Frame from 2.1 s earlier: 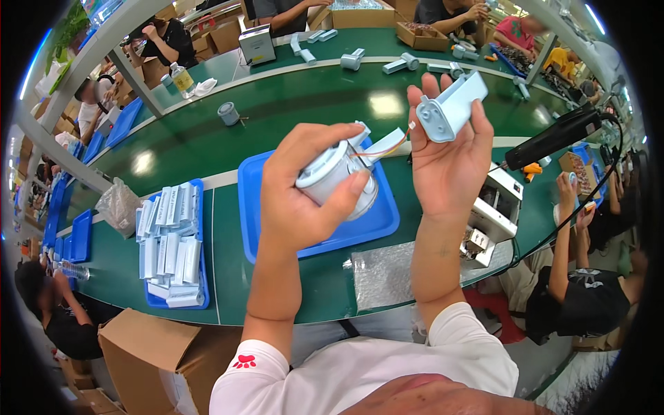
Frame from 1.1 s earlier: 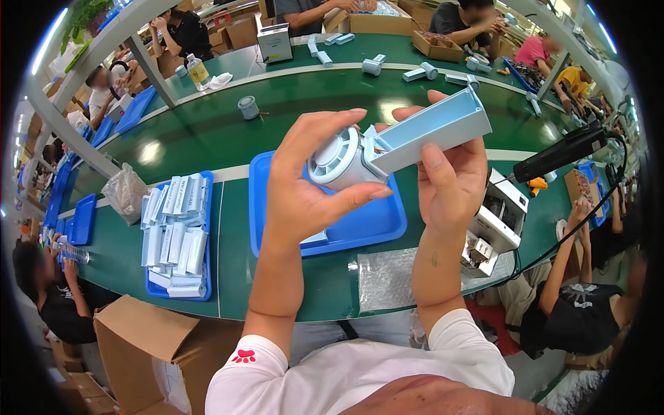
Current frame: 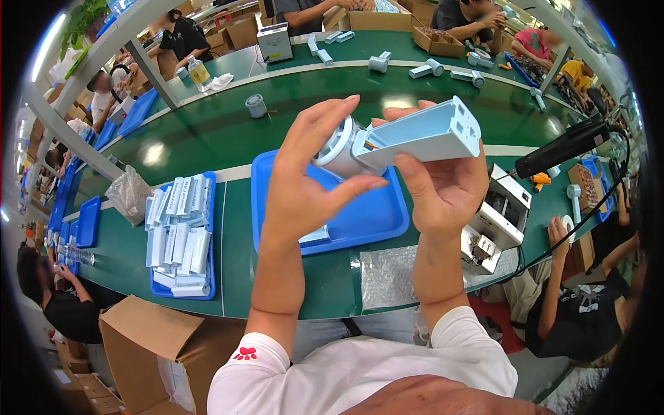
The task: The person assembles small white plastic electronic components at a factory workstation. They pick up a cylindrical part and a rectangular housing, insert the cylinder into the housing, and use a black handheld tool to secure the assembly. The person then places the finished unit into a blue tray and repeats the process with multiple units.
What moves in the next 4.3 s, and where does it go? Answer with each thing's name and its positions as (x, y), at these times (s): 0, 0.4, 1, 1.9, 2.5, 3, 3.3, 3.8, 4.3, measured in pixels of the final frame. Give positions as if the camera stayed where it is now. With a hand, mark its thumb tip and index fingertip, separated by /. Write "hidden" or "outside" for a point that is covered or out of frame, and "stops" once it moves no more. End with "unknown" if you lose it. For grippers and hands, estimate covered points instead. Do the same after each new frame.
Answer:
pale blue cylindrical part with wires: (340, 147) (336, 148) (330, 137) (318, 170) stops
pale blue rectangular housing: (423, 136) (402, 147) (395, 140) (339, 142) stops
pale blue cylindrical part with wires: (256, 106) (256, 106) (256, 106) (256, 106) (256, 106) (295, 70) (297, 5) (256, 152) (321, 150)
pale blue rectangular housing: (313, 236) (313, 236) (313, 236) (313, 236) (313, 236) (313, 236) (293, 241) (357, 174) (430, 128)
left hand: (380, 184)/(355, 99) (376, 161)/(346, 100) (372, 175)/(343, 97) (301, 134)/(283, 115) (271, 115)/(265, 87) (282, 90)/(259, 78) (268, 89)/(237, 69) (216, 146)/(228, 102) (317, 146)/(299, 102)
right hand: (389, 160)/(423, 104) (363, 172)/(405, 119) (371, 158)/(406, 116) (337, 141)/(351, 116) (327, 278)/(333, 252) (315, 245)/(292, 228) (309, 256)/(295, 239) (326, 191)/(326, 167) (429, 134)/(401, 77)

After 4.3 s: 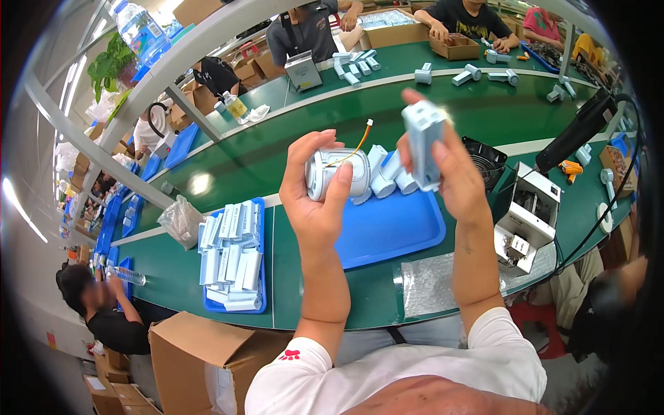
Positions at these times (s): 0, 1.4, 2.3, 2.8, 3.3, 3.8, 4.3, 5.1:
pale blue cylindrical part with wires: (338, 174) (363, 179) (361, 176) (362, 174) (362, 176) (346, 169) (359, 201) (380, 254)
pale blue rectangular housing: (424, 143) (435, 153) (421, 165) (419, 169) (406, 180) (393, 159) (387, 163) (411, 221)
left hand: (345, 170)/(325, 134) (412, 205)/(376, 141) (394, 191)/(375, 140) (394, 188)/(377, 137) (388, 167)/(373, 136) (375, 180)/(358, 129) (382, 258)/(356, 191) (403, 414)/(393, 393)
right hand: (437, 146)/(408, 98) (386, 189)/(410, 140) (379, 195)/(398, 159) (378, 194)/(394, 161) (365, 195)/(390, 160) (379, 185)/(396, 146) (389, 176)/(390, 146) (421, 224)/(425, 169)

